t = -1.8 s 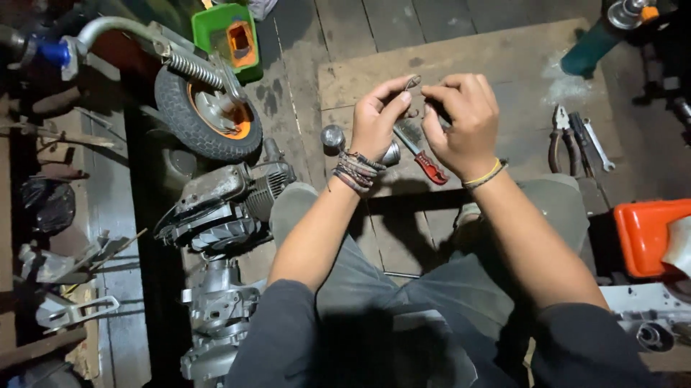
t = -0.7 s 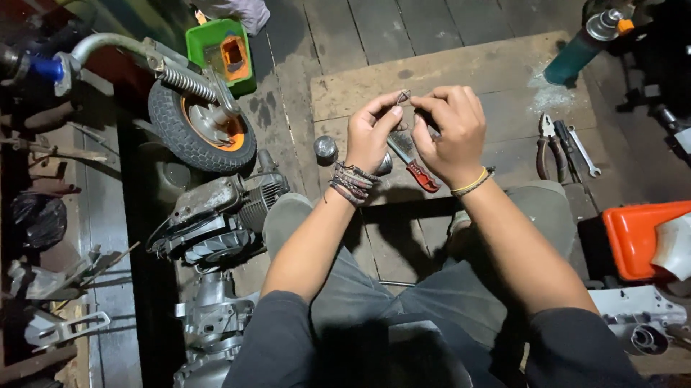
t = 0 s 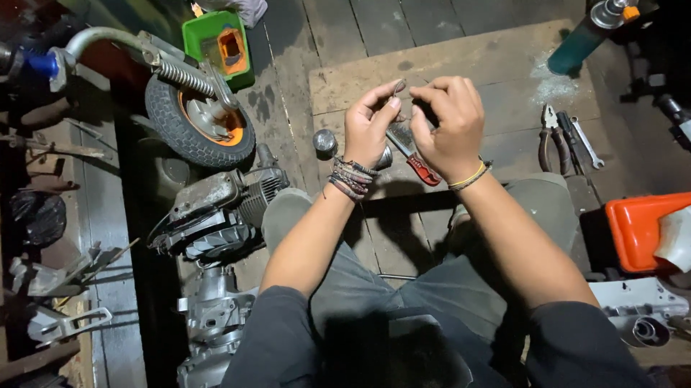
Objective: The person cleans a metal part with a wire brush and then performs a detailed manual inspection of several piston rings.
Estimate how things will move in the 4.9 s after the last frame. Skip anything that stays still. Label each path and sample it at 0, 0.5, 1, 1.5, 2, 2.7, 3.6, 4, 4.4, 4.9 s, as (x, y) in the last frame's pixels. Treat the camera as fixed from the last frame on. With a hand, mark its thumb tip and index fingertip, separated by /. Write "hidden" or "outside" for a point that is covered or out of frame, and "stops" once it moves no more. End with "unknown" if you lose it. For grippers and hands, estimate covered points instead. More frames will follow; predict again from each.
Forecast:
right hand: (416, 104)/(411, 94) (423, 102)/(422, 84) (422, 100)/(419, 83) (425, 99)/(422, 85) (414, 108)/(409, 96) (419, 105)/(411, 94) (415, 108)/(407, 97) (417, 106)/(412, 95) (418, 107)/(410, 96) (415, 110)/(409, 100)

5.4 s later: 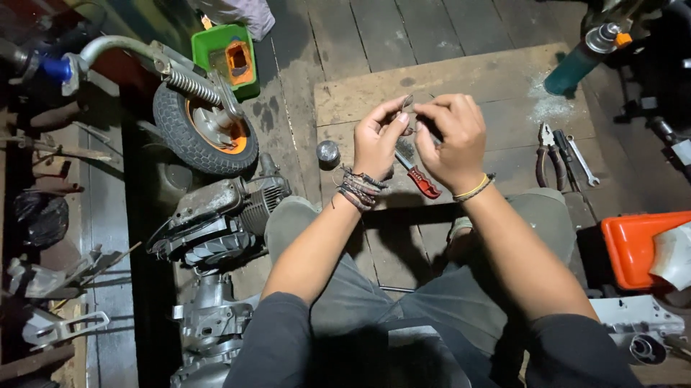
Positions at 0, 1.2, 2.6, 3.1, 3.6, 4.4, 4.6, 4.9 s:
right hand: (420, 121)/(413, 110) (424, 116)/(418, 106) (429, 112)/(428, 96) (423, 116)/(423, 100) stops

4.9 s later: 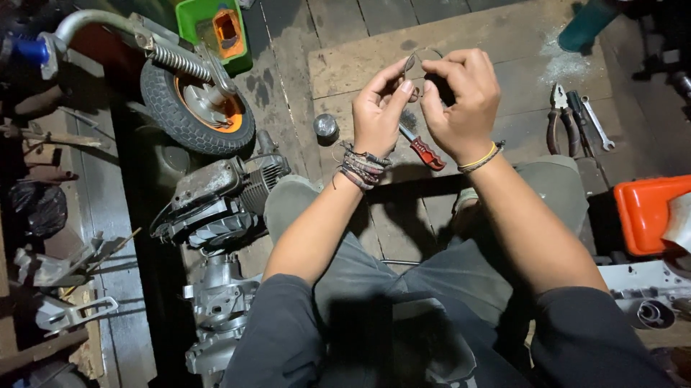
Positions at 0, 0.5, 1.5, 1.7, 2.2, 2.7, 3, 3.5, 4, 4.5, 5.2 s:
thin metal piston ring: (426, 71) (423, 72) (425, 85) (425, 83) (425, 83) (428, 80) (427, 82) (426, 84) (428, 80) stops
right hand: (428, 83)/(426, 65) (435, 83)/(432, 67) (424, 89)/(419, 75) (420, 90)/(415, 78) (423, 91)/(416, 81) (425, 89)/(418, 78) (422, 90)/(415, 79) (423, 92)/(416, 79) (428, 89)/(425, 72) stops

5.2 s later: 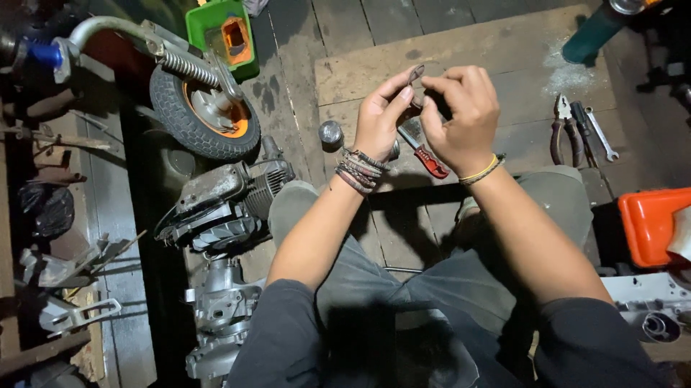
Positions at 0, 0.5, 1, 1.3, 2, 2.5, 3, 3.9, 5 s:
right hand: (429, 99)/(426, 82) (436, 88)/(438, 67) (434, 90)/(433, 71) (433, 93)/(432, 76) (429, 92)/(426, 79) (429, 99)/(422, 87) (436, 93)/(430, 79) (434, 93)/(433, 75) (430, 96)/(426, 81)

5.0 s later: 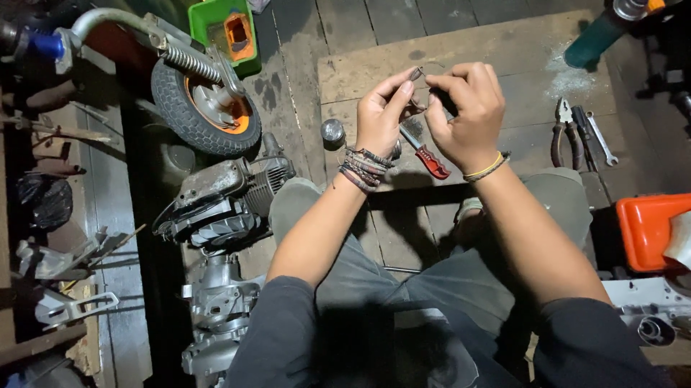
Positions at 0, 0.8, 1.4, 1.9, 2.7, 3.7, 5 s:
right hand: (433, 96)/(429, 81) (429, 100)/(422, 89) (425, 103)/(415, 93) (425, 106)/(415, 95) (436, 94)/(432, 80) (447, 91)/(445, 75) (439, 93)/(436, 77)

